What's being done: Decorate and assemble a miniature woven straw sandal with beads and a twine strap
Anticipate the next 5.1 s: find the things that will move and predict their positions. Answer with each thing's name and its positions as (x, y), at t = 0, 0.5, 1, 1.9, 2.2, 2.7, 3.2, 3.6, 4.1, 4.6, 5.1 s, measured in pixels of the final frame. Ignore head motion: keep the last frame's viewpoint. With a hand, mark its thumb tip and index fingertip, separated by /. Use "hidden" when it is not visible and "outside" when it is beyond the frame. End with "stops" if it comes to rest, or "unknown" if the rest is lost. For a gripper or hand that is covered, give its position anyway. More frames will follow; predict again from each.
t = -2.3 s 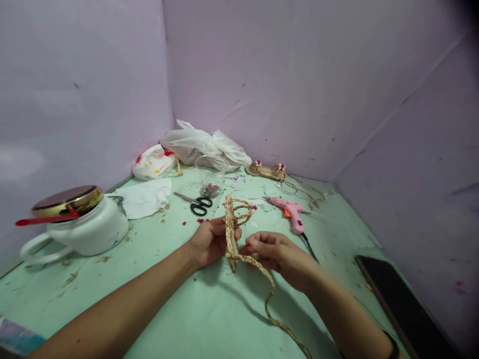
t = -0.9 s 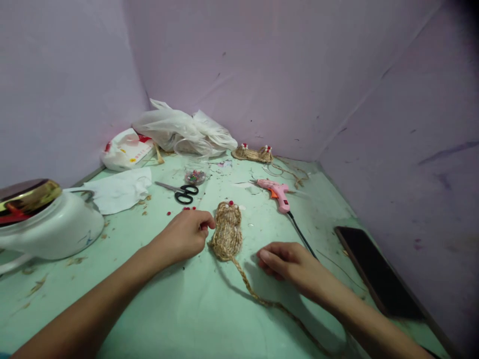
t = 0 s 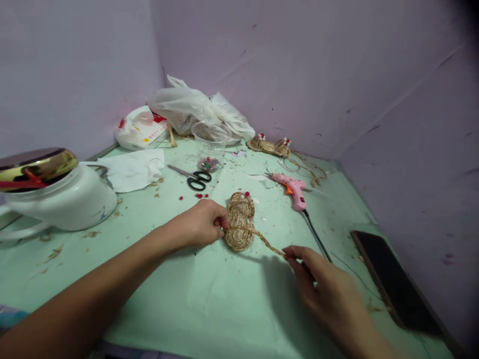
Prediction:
long braided straw twine: (283, 254) (261, 242) (260, 230) (259, 239) (259, 239) (259, 239) (259, 239) (260, 236) (258, 236) (258, 235) (259, 232)
left hand: (217, 233)/(225, 234) (218, 235)/(223, 232) (220, 234)/(228, 234) (222, 234)/(235, 227) (222, 234)/(236, 226) (215, 236)/(218, 241) stops
right hand: (294, 262)/(283, 255) (269, 268)/(257, 246) (262, 244)/(256, 218) (254, 248)/(257, 217) (255, 248)/(257, 217) (254, 248)/(260, 217) (253, 248)/(259, 216) (262, 247)/(260, 242) (264, 245)/(258, 244) (264, 245)/(258, 245) (259, 243)/(256, 236)

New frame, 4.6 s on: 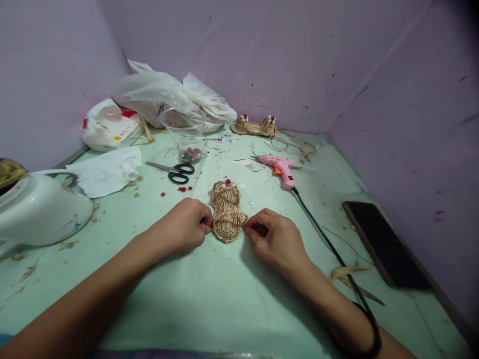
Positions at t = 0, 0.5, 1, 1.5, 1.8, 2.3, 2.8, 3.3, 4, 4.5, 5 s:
left hand: (205, 229)/(208, 234) (205, 228)/(208, 235) (202, 230)/(209, 235) (206, 225)/(207, 230) (205, 226)/(208, 222) (213, 211)/(211, 209) (222, 218)/(221, 224) (208, 208)/(204, 219) (218, 213)/(208, 226) (203, 215)/(201, 216) (209, 219)/(205, 229)

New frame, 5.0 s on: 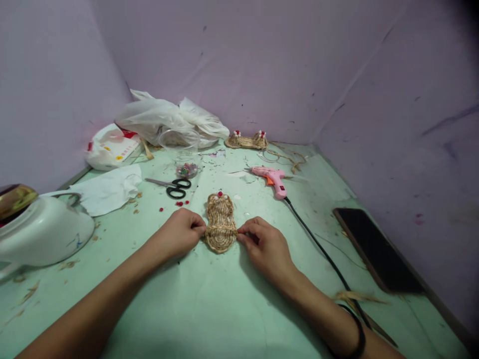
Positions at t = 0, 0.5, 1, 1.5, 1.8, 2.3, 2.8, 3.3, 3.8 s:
miniature woven straw sandal: (220, 222) (223, 223) (221, 225) (221, 223) (222, 223) (221, 223) (221, 222) (228, 221) (230, 221)
left hand: (206, 231)/(203, 242) (203, 238)/(210, 241) (197, 232)/(204, 237) (198, 235)/(209, 222) (197, 236)/(209, 224) (196, 237)/(209, 224) (198, 236)/(210, 224) (225, 234)/(235, 228) (227, 233)/(235, 241)
right hand: (242, 236)/(236, 236) (239, 234)/(240, 238) (234, 239)/(237, 242) (234, 238)/(238, 240) (233, 237)/(237, 240) (233, 242)/(237, 242) (233, 241)/(237, 241) (235, 240)/(239, 242) (233, 242)/(233, 248)

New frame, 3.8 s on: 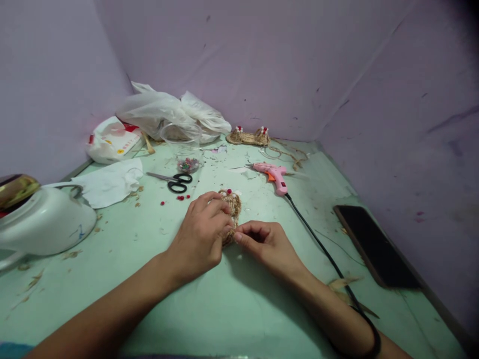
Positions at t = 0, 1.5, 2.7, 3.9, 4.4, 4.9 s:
black-handled scissors: hidden (148, 180) (138, 199) (123, 172) (169, 216) (214, 258)
long braided straw twine: (234, 232) (237, 230) (236, 231) (240, 226) (244, 226) (248, 231)
left hand: (227, 226)/(235, 234) (155, 204)/(160, 194) (177, 120)/(175, 122) (129, 177)/(114, 173) unknown
right hand: (233, 235)/(233, 241) (239, 233)/(237, 239) (238, 235)/(236, 241) (241, 233)/(241, 235) (247, 231)/(246, 223) (249, 238)/(258, 212)

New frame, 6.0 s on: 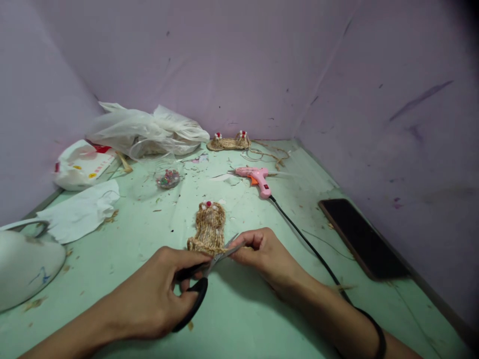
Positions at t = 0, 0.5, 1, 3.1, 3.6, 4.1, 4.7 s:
miniature woven straw sandal: (209, 230) (208, 231) (208, 231) (199, 234) (190, 244) (195, 245) (204, 253)
black-handled scissors: (204, 272) (204, 274) (204, 277) (93, 234) (121, 221) (90, 232) (90, 232)
long braided straw twine: (227, 251) (268, 294) (277, 308) (261, 157) (292, 202) stops
left hand: (193, 288)/(211, 290) (201, 296)/(217, 305) (204, 298)/(216, 310) (85, 214)/(93, 212) (123, 228)/(124, 235) (185, 234)/(188, 241) (122, 206)/(130, 205)
right hand: (229, 255)/(225, 255) (228, 256)/(226, 260) (230, 260)/(227, 262) (253, 178)/(250, 179) (172, 205)/(169, 207) (175, 202)/(176, 204) (195, 221)/(192, 228)

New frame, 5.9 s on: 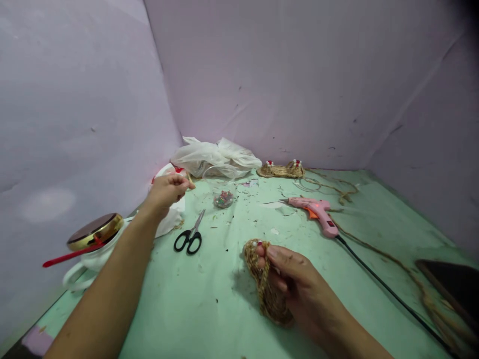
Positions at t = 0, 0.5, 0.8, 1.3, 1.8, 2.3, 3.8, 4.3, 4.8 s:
miniature woven straw sandal: (266, 283) (267, 283) (267, 283) (268, 285) (268, 282) (268, 283) (265, 286) (263, 285) (261, 268)
thin straw thread: hidden (205, 211) (230, 215) (260, 241) (251, 243) (242, 245) hidden hidden hidden
left hand: (189, 188)/(189, 192) (211, 184)/(203, 184) (226, 195)/(218, 196) (262, 240)/(257, 242) (204, 179)/(199, 182) (249, 217)/(246, 223) (240, 274)/(238, 286) (247, 267)/(245, 281) (248, 264)/(243, 273)
right hand: (268, 247)/(254, 255) (268, 247)/(256, 256) (267, 248)/(256, 256) (264, 258)/(255, 262) (263, 254)/(256, 262) (265, 259)/(261, 266) (259, 258)/(259, 274) (260, 260)/(260, 276) (255, 270)/(255, 287)

